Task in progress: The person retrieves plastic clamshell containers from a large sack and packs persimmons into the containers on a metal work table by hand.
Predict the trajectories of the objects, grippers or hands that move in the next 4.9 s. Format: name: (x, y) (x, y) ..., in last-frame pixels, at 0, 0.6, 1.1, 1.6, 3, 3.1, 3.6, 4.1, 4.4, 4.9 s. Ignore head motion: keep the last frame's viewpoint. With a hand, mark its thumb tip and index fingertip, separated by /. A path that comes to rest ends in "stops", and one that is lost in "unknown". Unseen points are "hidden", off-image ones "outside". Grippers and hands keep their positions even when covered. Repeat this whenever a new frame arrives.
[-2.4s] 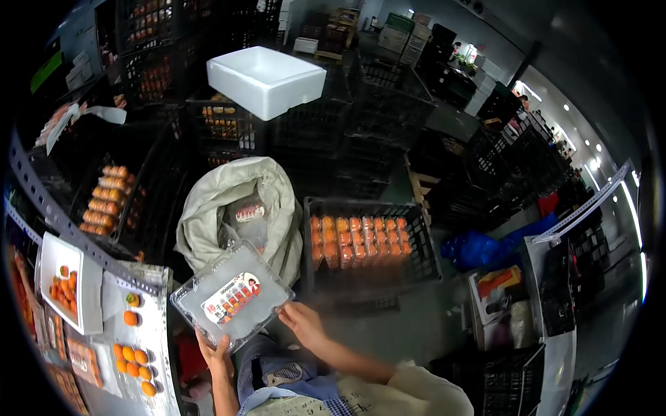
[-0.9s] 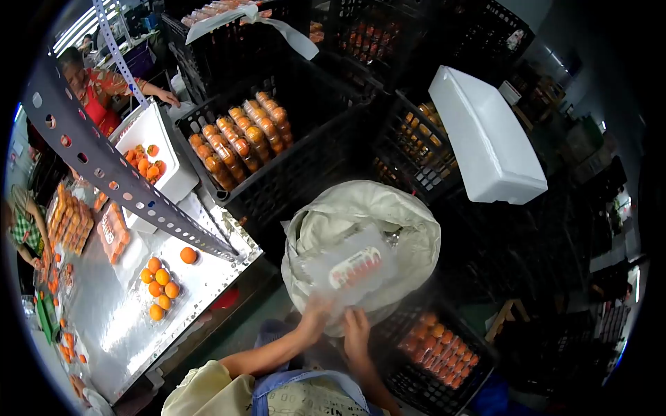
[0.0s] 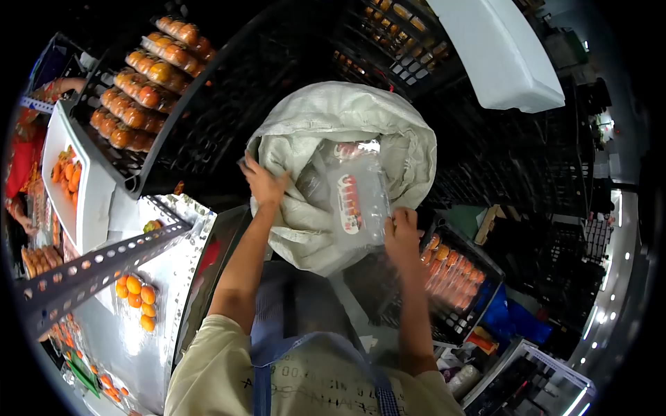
empty clear clamshell with label: (357, 198) (333, 179) (325, 187) (343, 194) (345, 189) (346, 183) stops
large white woven sack: (341, 175) (346, 180) (345, 182) (344, 189) (336, 178) (338, 182) (328, 177) (338, 189) stops
clear clamshell of twelve persimmons: (430, 252) (430, 252) (430, 252) (430, 252) (430, 252) (430, 252) (430, 252) (415, 254) (417, 263) (431, 313)
left hand: (287, 168)/(248, 152) (270, 186)/(266, 174) (288, 180)/(287, 177) (285, 183)/(288, 187) (281, 190)/(276, 187) (283, 183)/(278, 181) (277, 175)/(242, 167) (311, 257)/(307, 242) (323, 285)/(319, 272) (427, 343)/(429, 317)
right hand: (391, 218)/(395, 213) (360, 156)/(361, 163) (331, 184)/(352, 178) (354, 195)/(371, 191) (302, 173)/(310, 171) (306, 179)/(313, 177) (374, 250)/(376, 240) (411, 264)/(415, 263) (411, 275)/(418, 274) (430, 324)/(439, 318)

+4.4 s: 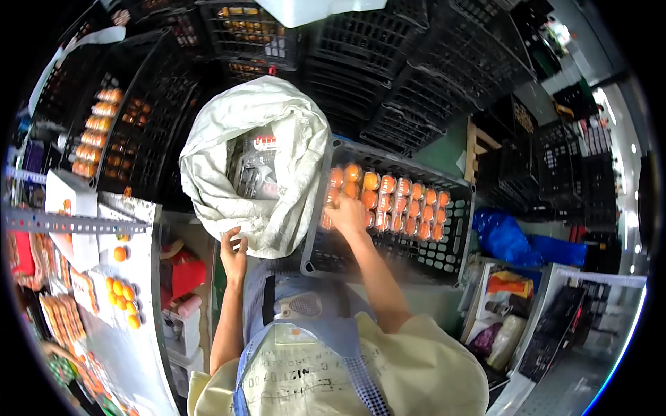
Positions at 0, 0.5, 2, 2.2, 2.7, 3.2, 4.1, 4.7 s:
clear clamshell of twelve persimmons: (333, 194) (343, 232) (162, 387) (156, 397) (119, 387) (127, 386) (131, 381) (131, 381)
left hand: (244, 240)/(238, 229) (361, 273)/(332, 231) (170, 401)/(166, 391) (164, 410)/(163, 403) (128, 391)/(120, 389) (146, 398)/(136, 399) (155, 397)/(154, 393) (154, 395)/(155, 393)
right hand: (327, 207)/(338, 206) (342, 242)/(355, 234) (161, 382)/(159, 371) (146, 382)/(149, 374) (121, 366)/(120, 365) (135, 385)/(134, 382) (154, 400)/(149, 400) (153, 399)/(151, 402)

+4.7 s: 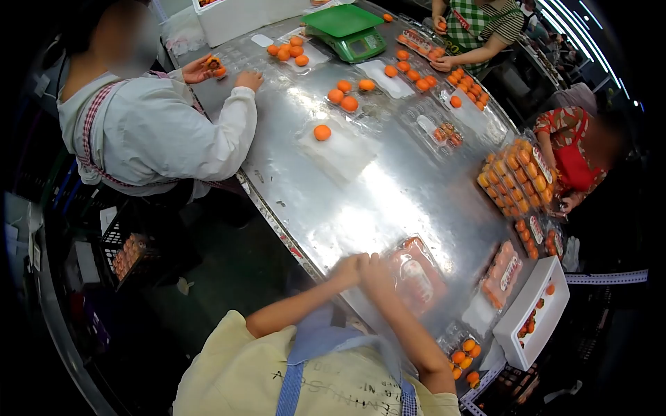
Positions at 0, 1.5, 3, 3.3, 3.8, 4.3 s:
clear clamshell of twelve persimmons: (413, 277) (420, 311) (419, 300) (421, 305) (431, 293) (423, 284)
left hand: (367, 268)/(366, 263) (440, 334)/(450, 331) (402, 318)/(411, 321) (413, 324)/(423, 325) (423, 322)/(424, 321) (421, 317)/(425, 314)
right hand: (366, 271)/(367, 263) (397, 306)/(422, 301) (403, 320)/(430, 320) (411, 326)/(433, 322) (422, 322)/(432, 314) (420, 320)/(433, 311)

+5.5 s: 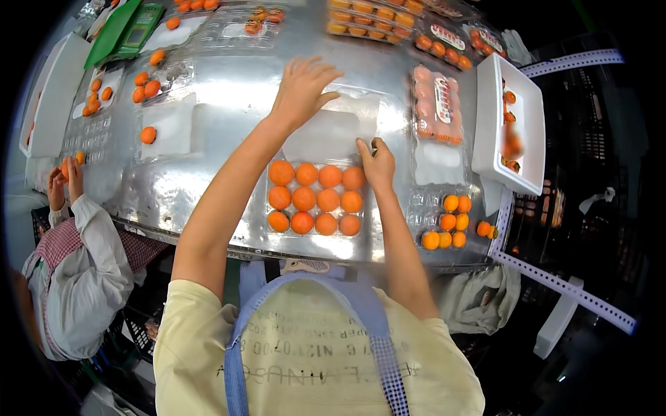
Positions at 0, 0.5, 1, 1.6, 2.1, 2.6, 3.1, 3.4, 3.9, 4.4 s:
left hand: (334, 91)/(339, 70) (289, 130)/(281, 128) (286, 120)/(279, 122) (301, 134)/(300, 114) (303, 138)/(304, 122) stops
right hand: (359, 143)/(369, 143) (355, 143)/(368, 145) (331, 144)/(331, 125) (329, 151)/(327, 131) (339, 139)/(340, 119) (474, 402)/(467, 413) (485, 401)/(468, 415) (496, 370)/(469, 377) (408, 218)/(411, 210) (476, 228)/(488, 223)

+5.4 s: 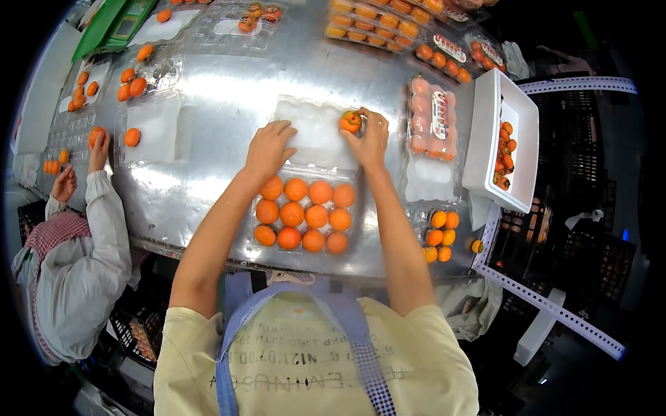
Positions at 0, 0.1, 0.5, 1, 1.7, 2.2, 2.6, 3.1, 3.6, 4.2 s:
orange persimmon: (272, 187) (272, 187) (272, 187) (267, 186) (287, 216) (294, 227) (282, 230) (286, 239) (288, 237) (533, 155)
left hand: (290, 148)/(293, 131) (290, 143)/(293, 126) (247, 184)/(247, 175) (241, 212)/(240, 199) (263, 218)/(278, 205) (277, 235)/(282, 210) (282, 248)/(277, 212) (281, 255)/(280, 227) (284, 257)/(280, 225) (259, 227)/(256, 208)
right hand: (344, 133)/(360, 112) (347, 136)/(365, 114) (361, 185)/(367, 175) (262, 199)/(269, 179) (284, 240)/(291, 200) (290, 252)/(295, 210) (284, 253)/(290, 216) (290, 259)/(291, 230) (289, 255)/(290, 228) (524, 175)/(516, 161)

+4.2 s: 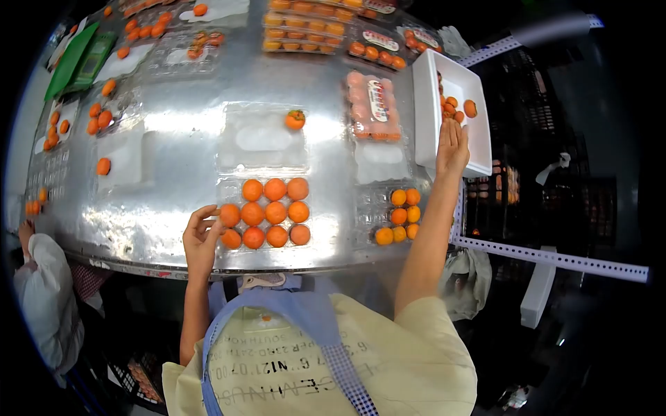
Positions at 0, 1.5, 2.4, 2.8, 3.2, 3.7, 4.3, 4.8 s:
orange persimmon: (229, 215) (225, 215) (232, 221) (236, 222) (236, 226) (238, 230) (238, 236) (262, 252)
left hand: (219, 223)/(214, 206) (203, 223)/(202, 215) (228, 237)/(220, 212) (230, 241)/(219, 212) (226, 236)/(227, 213) (230, 243)/(228, 213) (235, 242)/(236, 219) (266, 257)/(258, 232)
right hand: (466, 128)/(456, 120) (228, 224)/(223, 200) (236, 238)/(233, 207) (239, 236)/(233, 206) (242, 245)/(235, 215) (239, 249)/(234, 214) (239, 256)/(229, 222) (270, 271)/(262, 235)

